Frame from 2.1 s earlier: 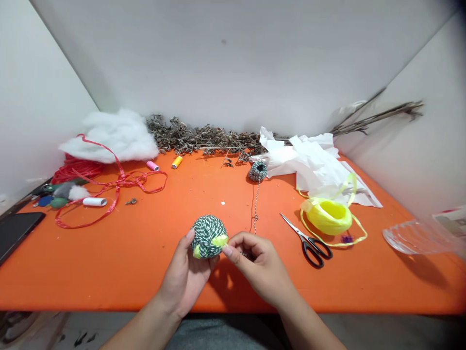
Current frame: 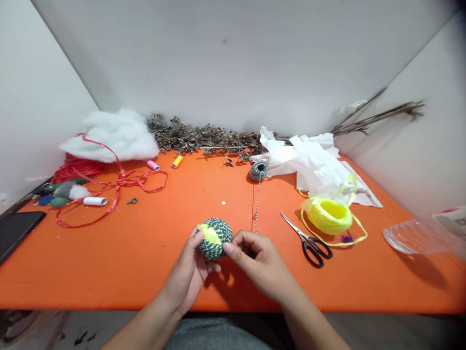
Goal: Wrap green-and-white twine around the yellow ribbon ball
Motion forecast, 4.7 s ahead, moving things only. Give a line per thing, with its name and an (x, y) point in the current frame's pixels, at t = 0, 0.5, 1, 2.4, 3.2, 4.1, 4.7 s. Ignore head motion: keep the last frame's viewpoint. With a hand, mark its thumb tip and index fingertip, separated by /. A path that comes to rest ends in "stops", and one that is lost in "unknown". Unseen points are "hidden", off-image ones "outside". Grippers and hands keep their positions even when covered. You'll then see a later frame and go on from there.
left hand: (204, 229)/(212, 228) (206, 230)/(216, 228) (203, 228)/(216, 229) (214, 239)/(215, 230) (201, 227)/(213, 227) stops

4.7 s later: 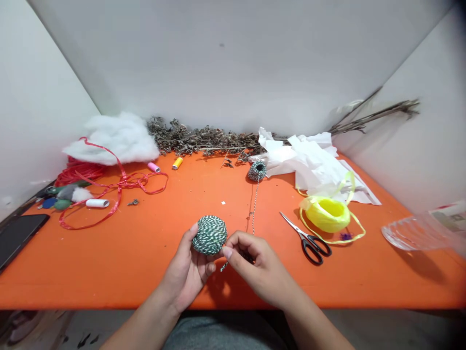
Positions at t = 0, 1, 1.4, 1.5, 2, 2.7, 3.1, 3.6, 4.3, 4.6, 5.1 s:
twine-wrapped yellow ribbon ball: (209, 235) (210, 237) (180, 221) (170, 217) (156, 209) (205, 231) (211, 239) (214, 245) (219, 255) (221, 255) (218, 250)
green-and-white twine strand: (253, 223) (256, 223) (267, 231) (278, 225) (246, 235) (256, 213) (255, 214) (256, 213) (254, 213) (255, 212) (252, 219)
left hand: (200, 226)/(212, 227) (218, 237)/(212, 225) (182, 215)/(185, 214) (170, 211)/(174, 207) (151, 203)/(159, 198) (200, 221)/(208, 218) (200, 229)/(208, 215) (211, 240)/(213, 219) (221, 260)/(221, 234) (223, 259)/(224, 233) (221, 259)/(219, 231)
right hand: (222, 249)/(225, 260) (223, 246)/(225, 257) (269, 219)/(269, 233) (317, 207)/(314, 217) (332, 215)/(336, 198) (223, 245)/(221, 245) (230, 245)/(229, 250) (231, 248)/(230, 250) (246, 242)/(237, 247) (252, 244)/(238, 242) (258, 228)/(250, 227)

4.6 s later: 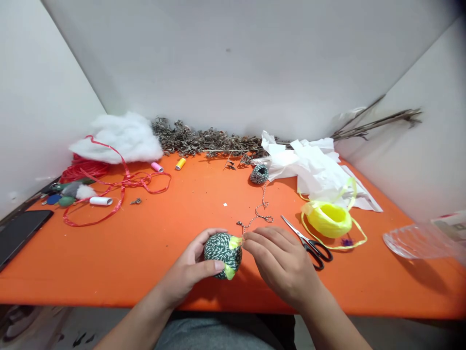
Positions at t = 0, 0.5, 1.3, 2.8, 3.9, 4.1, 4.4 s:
twine-wrapped yellow ribbon ball: (223, 256) (220, 251) (228, 255) (225, 260) (224, 274) stops
green-and-white twine strand: (257, 215) (254, 221) (246, 217) (245, 216) (244, 225) stops
left hand: (226, 260)/(226, 234) (224, 260)/(221, 232) (234, 275)/(225, 239) (228, 288)/(216, 250) (229, 307)/(224, 245) (231, 307)/(227, 250) (231, 307)/(229, 247)
right hand: (254, 246)/(240, 244) (260, 230)/(253, 229) (248, 225)/(248, 222) (236, 236)/(236, 235) (233, 261)/(229, 260) stops

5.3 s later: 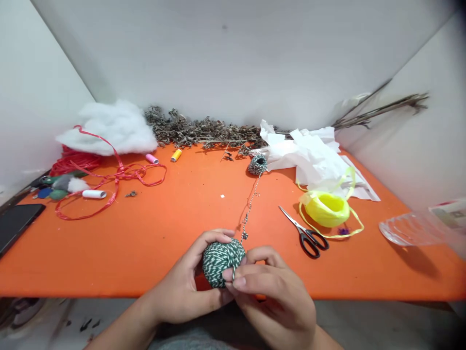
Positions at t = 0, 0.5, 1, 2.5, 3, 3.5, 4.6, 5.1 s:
twine-wrapped yellow ribbon ball: (224, 263) (228, 263) (226, 263) (230, 270) (231, 274) (228, 265) (227, 259) (224, 256)
green-and-white twine strand: (245, 225) (240, 217) (255, 200) (241, 204) (241, 205) (242, 206) (254, 211) (256, 208)
left hand: (233, 293)/(229, 245) (233, 283)/(231, 241) (231, 285)/(228, 244) (230, 289)/(232, 247) (230, 299)/(234, 253) (230, 282)/(228, 244) (232, 270)/(228, 240) (231, 268)/(225, 238)
right hand: (240, 282)/(233, 287) (239, 249)/(239, 242) (259, 200)/(267, 182) (236, 243)/(228, 252) (239, 252)/(232, 257) (243, 236)/(235, 244) (230, 237)/(223, 245) (229, 235)/(225, 240)

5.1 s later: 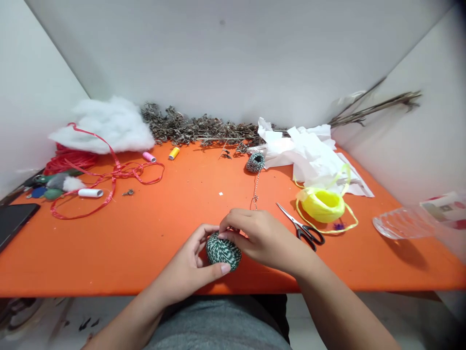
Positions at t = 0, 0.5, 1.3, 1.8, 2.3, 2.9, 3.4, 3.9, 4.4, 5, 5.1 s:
twine-wrapped yellow ribbon ball: (224, 252) (226, 253) (223, 324) (222, 322) (223, 325) (225, 322) (222, 318) (229, 322) stops
green-and-white twine strand: (254, 204) (251, 211) (257, 246) (264, 250) (259, 250) (261, 250) (266, 252) (266, 252) stops
left hand: (230, 264)/(224, 235) (227, 257)/(223, 238) outside/(223, 299) (215, 345)/(231, 296) (218, 349)/(233, 306) outside/(236, 289) (219, 348)/(234, 291) outside/(236, 282) outside/(233, 285) (209, 348)/(233, 298) (209, 348)/(233, 302)
right hand: (228, 232)/(224, 237) (228, 240)/(223, 247) (235, 312)/(230, 323) (244, 312)/(238, 322) (229, 303)/(229, 308) (238, 298)/(232, 307) (249, 307)/(240, 316) (249, 307)/(246, 313) (256, 296)/(246, 313) (264, 291)/(247, 300) (263, 289)/(246, 300)

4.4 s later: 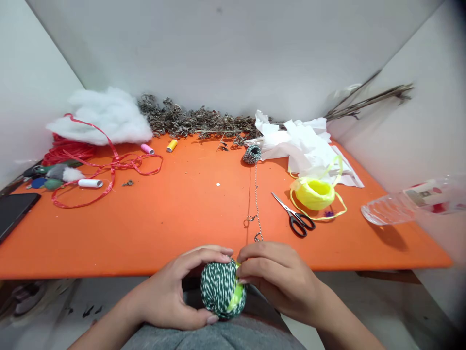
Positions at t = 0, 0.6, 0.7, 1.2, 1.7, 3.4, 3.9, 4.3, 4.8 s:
twine-wrapped yellow ribbon ball: (223, 289) (223, 289) (224, 290) (227, 295) (227, 288) hidden (222, 309) (209, 265) (195, 219)
green-and-white twine strand: (259, 229) (262, 229) (261, 229) (259, 223) (256, 221) (253, 224) (250, 225) (251, 225) (248, 207)
left hand: (210, 322)/(228, 262) (207, 315)/(228, 272) (206, 315)/(228, 275) (210, 316)/(233, 302) (213, 296)/(238, 299) unknown
right hand: (248, 267)/(239, 281) (255, 262)/(240, 270) (255, 261)/(239, 271) (248, 268)/(240, 275) (249, 266)/(239, 274) (256, 280)/(236, 280) (255, 282)/(232, 279) (235, 289)/(222, 271) (218, 237)/(213, 236)

